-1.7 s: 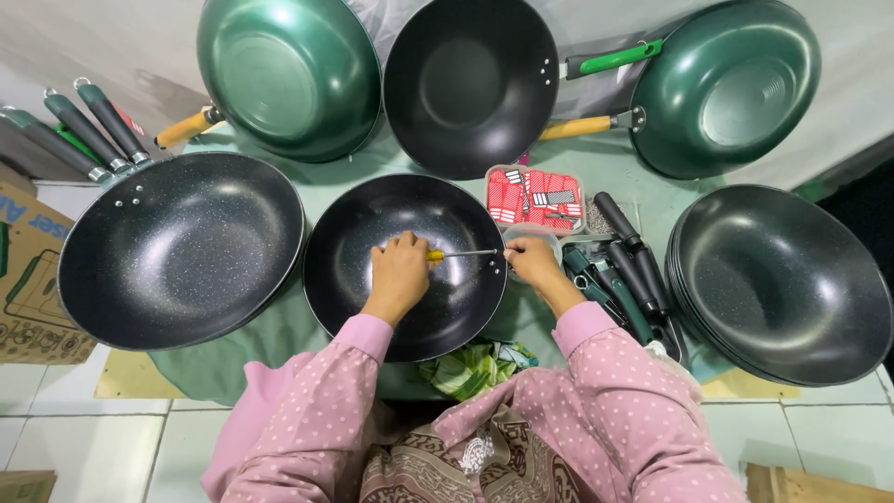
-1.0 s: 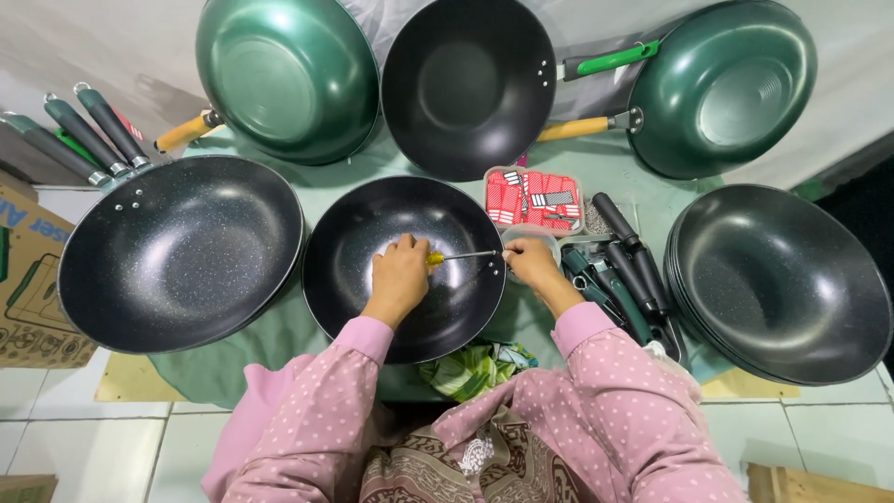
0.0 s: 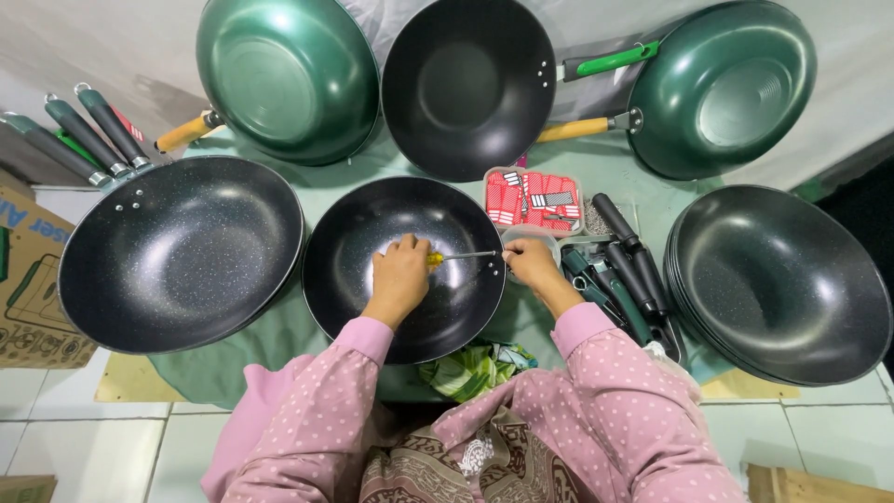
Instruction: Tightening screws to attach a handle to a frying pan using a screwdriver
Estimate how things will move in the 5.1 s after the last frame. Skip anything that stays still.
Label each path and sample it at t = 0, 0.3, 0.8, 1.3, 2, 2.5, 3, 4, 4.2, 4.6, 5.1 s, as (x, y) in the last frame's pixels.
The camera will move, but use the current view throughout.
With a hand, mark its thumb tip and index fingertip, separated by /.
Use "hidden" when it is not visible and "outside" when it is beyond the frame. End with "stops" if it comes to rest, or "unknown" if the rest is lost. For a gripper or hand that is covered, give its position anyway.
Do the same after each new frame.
yellow-handled screwdriver: (446, 257) (445, 257) (446, 258) (446, 260) (446, 260) (446, 260) (447, 265) (513, 320) (519, 342) (520, 335) (529, 330)
left hand: (426, 270)/(424, 253) (427, 270)/(423, 255) (430, 268)/(422, 256) (431, 273)/(422, 261) (427, 277)/(423, 256) (428, 276)/(423, 256) (429, 281)/(424, 261) (521, 351)/(506, 341) (530, 370)/(509, 366) (535, 356)/(514, 355) (547, 345)/(527, 351)
right hand: (501, 255)/(502, 251) (501, 255)/(502, 249) (501, 254)/(502, 249) (501, 255)/(503, 249) (500, 255)/(502, 250) (501, 253)/(502, 249) (502, 254)/(501, 249) (532, 316)/(528, 293) (527, 349)/(521, 324) (528, 346)/(519, 327) (535, 339)/(527, 336)

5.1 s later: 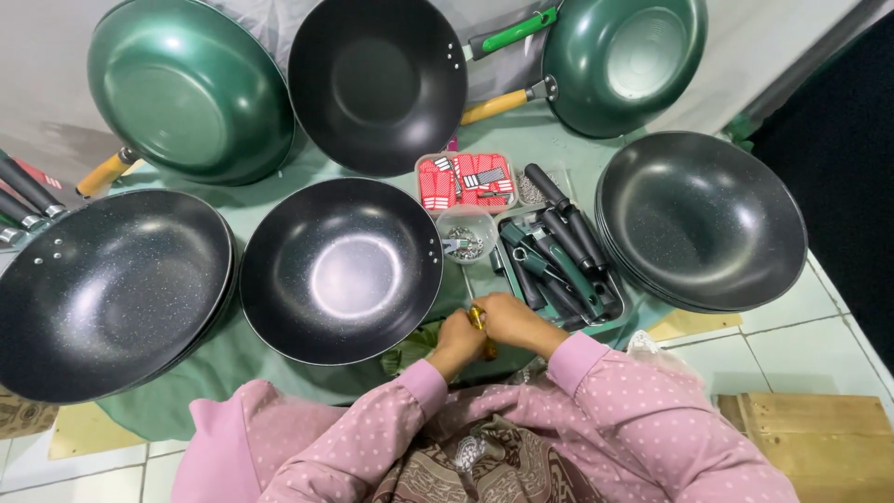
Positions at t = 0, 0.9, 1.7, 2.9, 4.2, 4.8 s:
yellow-handled screwdriver: (474, 307) (491, 307) stops
left hand: (492, 319)/(477, 329) (499, 328)/(487, 323) (511, 311)/(496, 295) (400, 271)/(398, 258) (388, 266)/(387, 240) (387, 258)/(365, 233)
right hand: (478, 315)/(473, 314) (485, 318)/(501, 327) (531, 253)/(530, 248) (539, 219)/(551, 214) (383, 273)/(378, 241) (386, 289)/(383, 261)

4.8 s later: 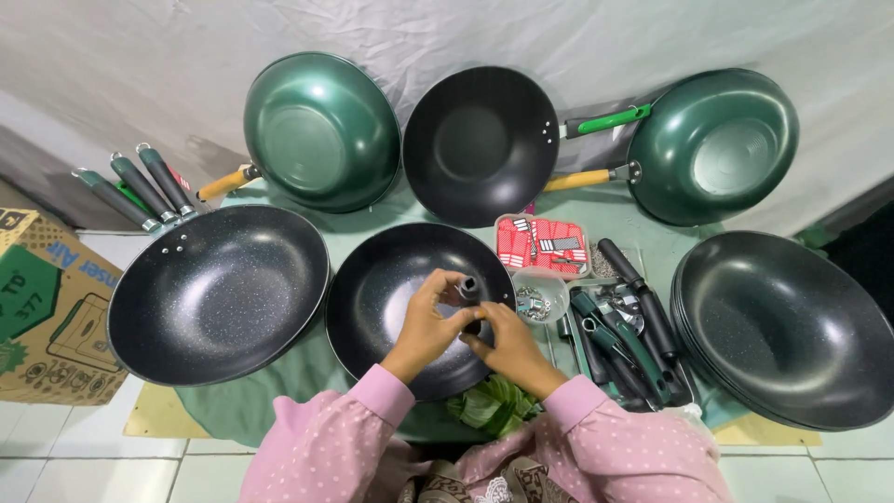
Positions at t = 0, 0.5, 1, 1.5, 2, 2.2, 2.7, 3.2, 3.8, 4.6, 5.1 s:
black pan handle: (471, 305) (514, 291) (581, 301) (585, 306) (587, 301) (588, 296) (586, 296) (579, 302) (574, 303) (578, 303) (569, 303)
left hand: (484, 310)/(467, 283) (485, 313)/(471, 286) (504, 327)/(501, 300) (530, 316)/(534, 296) (541, 314)/(537, 297) (534, 315)/(531, 298) (535, 314)/(532, 299) (536, 315)/(532, 298) (535, 316)/(534, 296) (540, 317)/(538, 297) (532, 317)/(532, 296)
right hand: (468, 338)/(469, 310) (503, 305)/(515, 276) (583, 314)/(577, 291) (590, 316)/(581, 298) (594, 312)/(584, 295) (595, 308)/(583, 289) (593, 308)/(581, 291) (588, 314)/(576, 296) (583, 313)/(572, 295) (585, 315)/(574, 298) (573, 314)/(562, 297)

